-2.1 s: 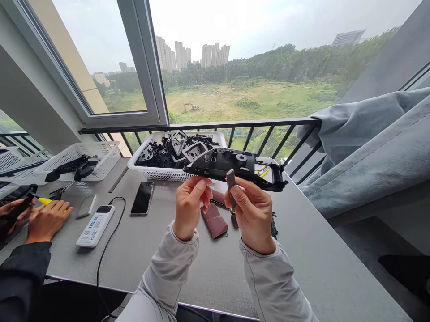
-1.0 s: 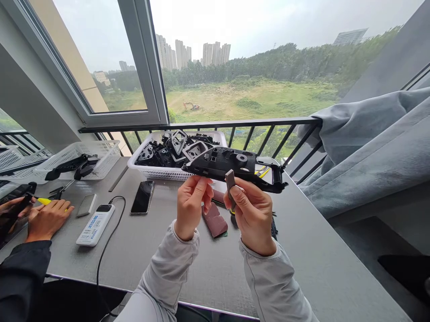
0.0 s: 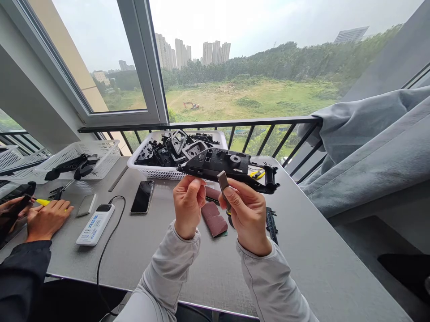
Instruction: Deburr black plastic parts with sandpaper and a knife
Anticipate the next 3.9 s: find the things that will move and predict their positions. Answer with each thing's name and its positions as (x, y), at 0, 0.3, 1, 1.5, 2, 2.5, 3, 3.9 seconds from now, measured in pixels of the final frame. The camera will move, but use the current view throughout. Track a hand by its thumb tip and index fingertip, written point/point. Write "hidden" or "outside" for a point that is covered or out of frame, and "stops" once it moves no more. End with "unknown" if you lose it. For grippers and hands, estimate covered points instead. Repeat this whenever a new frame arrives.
long black plastic part: (223, 164) (220, 163) (222, 167) (223, 166) (224, 164) (208, 175) (190, 178) hidden
left hand: (201, 176)/(203, 186) (199, 177)/(202, 187) (203, 177)/(208, 182) (206, 177)/(209, 182) (202, 178)/(204, 185) (200, 173)/(202, 180) (213, 181)/(211, 179) unknown
right hand: (225, 189)/(222, 179) (224, 188)/(220, 179) (233, 182)/(229, 174) (230, 184)/(228, 176) (222, 187)/(223, 178) (227, 184)/(221, 176) (223, 184)/(219, 177) (221, 190)/(213, 189)

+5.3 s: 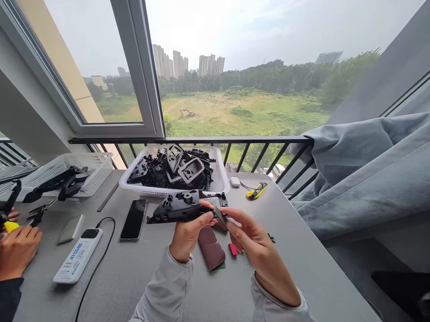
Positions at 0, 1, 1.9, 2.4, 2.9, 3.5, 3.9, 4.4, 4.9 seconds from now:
long black plastic part: (185, 207) hidden (178, 213) (181, 223) (180, 221) (181, 217) (183, 204) (189, 198) (193, 197)
flat metal file with yellow-black handle: (225, 221) (221, 227) (227, 216) (225, 221) (225, 221) (227, 220) (226, 222) (231, 230) (230, 222)
right hand: (228, 220)/(216, 212) (221, 226)/(215, 227) (227, 214)/(220, 208) (225, 218)/(221, 218) (226, 218)/(222, 218) (229, 216)/(224, 216) (226, 217)/(212, 209) (228, 221)/(214, 211) (228, 213)/(218, 202)

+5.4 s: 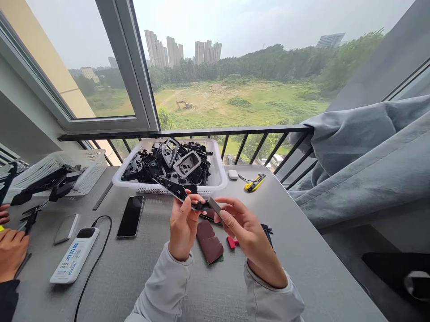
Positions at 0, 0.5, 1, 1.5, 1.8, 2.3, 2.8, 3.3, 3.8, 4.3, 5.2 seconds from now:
long black plastic part: (179, 191) (176, 190) (177, 190) (183, 191) (187, 191) (196, 185) (195, 184) (193, 178) (173, 185) (171, 186) (180, 186)
flat metal file with yellow-black handle: (220, 213) (223, 221) (223, 220) (221, 218) (218, 224) (226, 220) (222, 218) (230, 235) (216, 243) (217, 243) (222, 243)
left hand: (189, 198)/(191, 193) (194, 200)/(193, 194) (192, 198)/(194, 193) (191, 207)/(191, 192) (187, 203)/(191, 194) (197, 199)/(188, 181) (208, 209)/(198, 205) (182, 200)/(195, 196) (184, 204)/(192, 193) (186, 206)/(194, 194) (190, 203)/(191, 198)
right hand: (220, 210)/(213, 202) (217, 216)/(212, 214) (218, 216)/(212, 213) (219, 212)/(207, 205) (215, 217)/(203, 209) (223, 210)/(216, 203) (222, 209)/(215, 201) (231, 204)/(222, 207) (211, 218)/(201, 217) (208, 218)/(201, 219) (216, 219)/(207, 217)

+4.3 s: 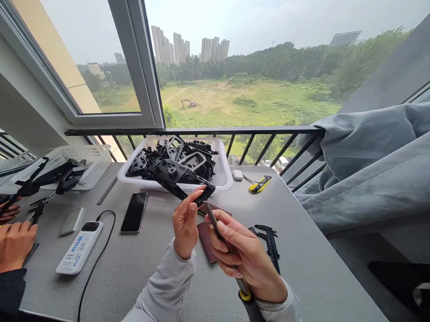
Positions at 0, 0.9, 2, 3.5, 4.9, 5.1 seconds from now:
long black plastic part: (177, 183) (187, 184) (188, 185) (227, 187) (224, 193) (225, 193)
flat metal file with yellow-black handle: (225, 243) (230, 244) (233, 226) (236, 226) (237, 224) (238, 220)
left hand: (192, 204)/(201, 193) (197, 202)/(198, 197) (196, 203)/(200, 204) (203, 207)/(204, 189) (205, 198)/(214, 201) (204, 198)/(212, 201)
right hand: (216, 218)/(207, 218) (225, 219)/(214, 216) (220, 217)/(213, 217) (243, 202)/(225, 199) (221, 216)/(217, 215) (223, 213)/(219, 212)

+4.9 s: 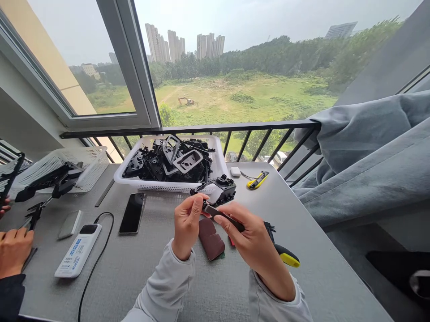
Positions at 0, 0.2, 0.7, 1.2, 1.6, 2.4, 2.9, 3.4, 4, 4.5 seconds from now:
long black plastic part: (218, 191) (219, 191) (222, 187) (214, 185) (210, 185) (210, 183) (211, 182) (210, 183) (220, 183) (222, 194)
flat metal file with yellow-black handle: (232, 221) (233, 218) (229, 206) (233, 219) (235, 220) (236, 218) (238, 219) (238, 223) (235, 216) (228, 220)
left hand: (199, 196)/(209, 199) (198, 197)/(207, 200) (189, 194)/(201, 198) (203, 202)/(211, 199) (211, 206)/(218, 200) (214, 208)/(220, 202) (212, 208)/(219, 202) (205, 204)/(213, 199) (199, 198)/(194, 199) (194, 198)/(202, 197)
right hand: (216, 214)/(212, 213) (218, 211)/(214, 210) (227, 205)/(221, 203) (211, 211)/(210, 218) (215, 210)/(212, 217) (217, 211)/(216, 221) (217, 212)/(218, 222) (216, 211)/(211, 214) (234, 202)/(219, 217) (215, 211)/(212, 215)

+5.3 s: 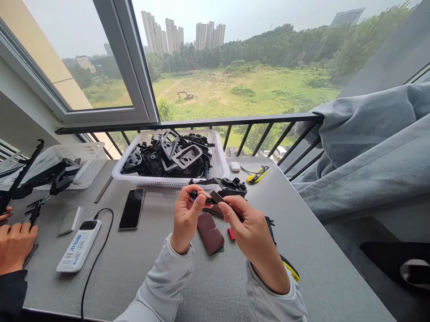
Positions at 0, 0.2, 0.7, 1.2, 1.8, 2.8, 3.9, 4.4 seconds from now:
long black plastic part: (225, 188) (223, 180) (217, 179) (216, 176) (217, 180) (216, 181) stops
flat metal file with yellow-black handle: (230, 208) (225, 202) (224, 207) (221, 211) (224, 204) (211, 212) (220, 210) (237, 208)
left hand: (203, 195)/(202, 193) (201, 192)/(193, 192) (198, 193)/(190, 195) (194, 201)/(196, 199) (202, 195)/(186, 197) (191, 194)/(189, 197) (194, 195)/(187, 199) (183, 188)/(176, 184)
right hand: (221, 202)/(218, 207) (224, 201)/(220, 206) (216, 204)/(215, 210) (213, 206)/(212, 214) (221, 203)/(218, 211) (211, 207)/(206, 214) (219, 206)/(223, 222) (235, 199)/(224, 206)

